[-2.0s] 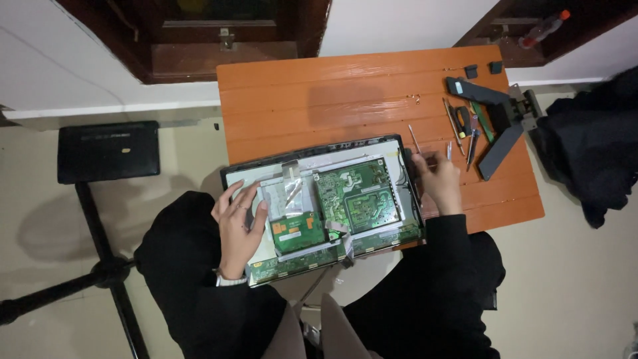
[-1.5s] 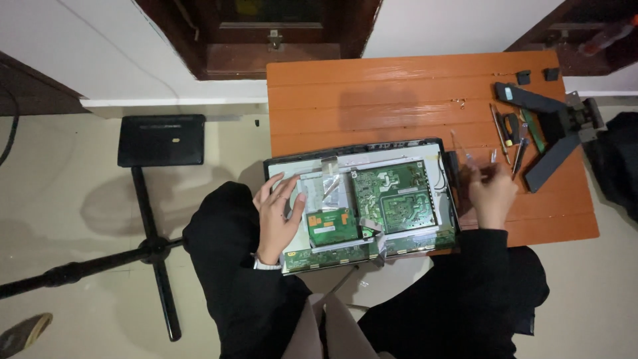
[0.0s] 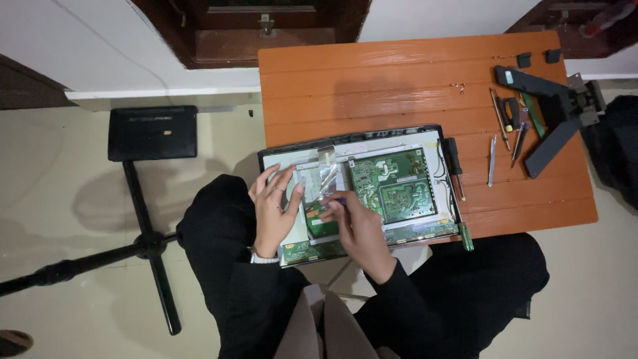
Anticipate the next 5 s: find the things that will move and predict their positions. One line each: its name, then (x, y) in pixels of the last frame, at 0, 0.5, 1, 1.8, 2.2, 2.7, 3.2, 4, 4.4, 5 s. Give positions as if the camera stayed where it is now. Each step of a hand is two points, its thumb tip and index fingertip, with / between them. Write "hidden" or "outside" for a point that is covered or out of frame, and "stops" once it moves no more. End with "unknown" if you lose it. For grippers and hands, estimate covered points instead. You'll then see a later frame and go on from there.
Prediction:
small screwdriver with clear blue handle: (335, 202) (325, 188) (329, 189) (335, 192) (325, 199) hidden hidden hidden hidden (314, 166)
right hand: (335, 204)/(328, 202) (311, 194)/(321, 198) (299, 213)/(291, 202) (331, 188)/(332, 189) (318, 210)/(323, 209) (304, 218)/(299, 213) (290, 228)/(291, 232) (303, 230)/(293, 223) (298, 207)/(285, 201) (307, 165)/(309, 165)

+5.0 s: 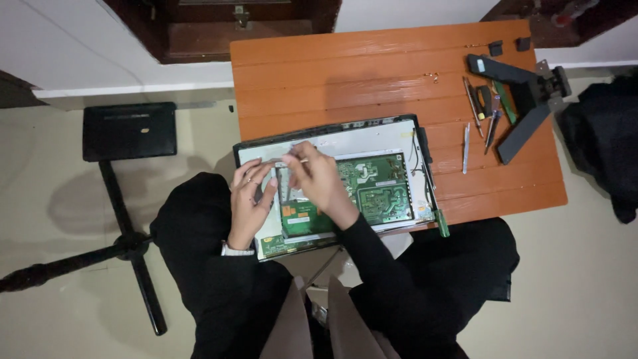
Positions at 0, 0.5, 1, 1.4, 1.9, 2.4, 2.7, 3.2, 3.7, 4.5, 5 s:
small screwdriver with clear blue handle: (292, 160) (278, 166) (284, 165) (296, 156) (293, 156) (287, 159) (279, 161) (275, 164) (279, 163) stops
black-handled screwdriver: (428, 152) (428, 152) (428, 152) (434, 145) (437, 151) (487, 150) (482, 166) (474, 165) (504, 170) (448, 138) (440, 143)
right hand: (285, 158)/(288, 158) (401, 160)/(394, 149) (449, 165)/(448, 165) (427, 163)/(430, 157) (432, 167)/(436, 159) (466, 168)/(470, 161) (457, 178)/(466, 168) (463, 175)/(459, 171) (491, 165)/(487, 158) (431, 137)/(437, 139) (427, 143)/(431, 141)

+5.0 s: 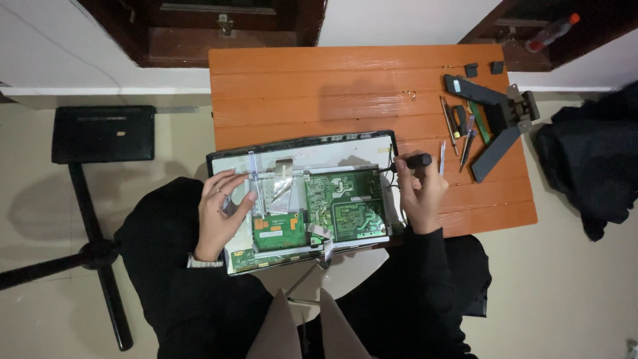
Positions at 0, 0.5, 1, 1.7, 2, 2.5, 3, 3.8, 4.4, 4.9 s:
small screwdriver with clear blue handle: (255, 176) (255, 177) (252, 178) (251, 177) (238, 171) stops
black-handled screwdriver: (412, 163) (410, 164) (402, 164) (412, 162) (408, 157) (403, 159) (395, 162) (391, 158) (389, 159) (399, 157)
opened monitor panel with green circuit boards: (309, 200) (309, 201) (306, 202) (305, 202) (296, 200) stops
left hand: (254, 191)/(247, 175) (255, 192)/(247, 176) (252, 192)/(246, 175) (250, 192)/(243, 176) (223, 208)/(216, 195) (324, 300)/(313, 305) (327, 290)/(324, 295) unknown
right hand: (403, 160)/(407, 158) (401, 161)/(406, 160) (390, 162)/(395, 160) (405, 162)/(418, 151) (406, 160)/(416, 145) (400, 161)/(409, 152) (391, 165)/(399, 157) (387, 161)/(396, 153) (387, 162)/(397, 150) (394, 161)/(421, 148)

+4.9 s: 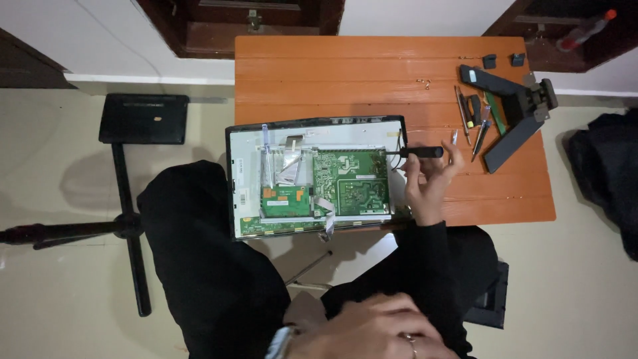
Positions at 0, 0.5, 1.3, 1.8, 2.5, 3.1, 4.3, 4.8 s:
black-handled screwdriver: (418, 152) (418, 162) (420, 149) (425, 149) (395, 154) (397, 160) (406, 152) (410, 144)
opened monitor panel with green circuit boards: (320, 177) (320, 177) (320, 177) (305, 185) (299, 186) stops
left hand: outside/(450, 358) (263, 193)/(266, 178) (242, 187)/(241, 175) (243, 187)/(242, 176) (244, 190)/(223, 165) (242, 186)/(220, 166) stops
right hand: (412, 157)/(440, 144) (412, 161)/(436, 155) (426, 150)/(440, 140) (423, 145)/(442, 141) (400, 150)/(405, 145) (394, 153)/(403, 151) (408, 153)/(425, 137) (418, 145)/(417, 132)

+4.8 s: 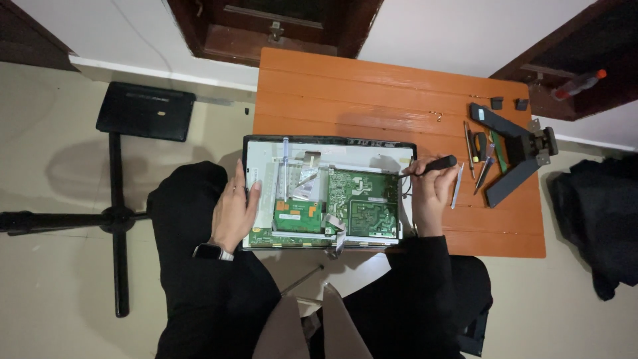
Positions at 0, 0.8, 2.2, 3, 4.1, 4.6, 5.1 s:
black-handled screwdriver: (432, 166) (415, 163) (429, 168) (432, 172) (428, 174) (430, 174) (436, 176)
right hand: (440, 168)/(439, 155) (426, 166)/(413, 162) (427, 175)/(422, 166) (423, 181)/(435, 165) (419, 178)/(434, 165) (427, 179)/(438, 161) (428, 176)/(440, 172)

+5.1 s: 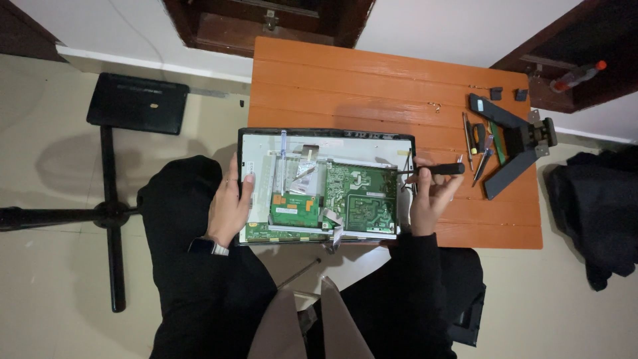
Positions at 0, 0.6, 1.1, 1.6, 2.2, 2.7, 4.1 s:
right hand: (429, 169)/(442, 166) (428, 171)/(442, 161) (430, 171)/(443, 164) (429, 172)/(435, 155) (413, 170)/(428, 158) (413, 169)/(446, 158) (418, 175)/(443, 161)

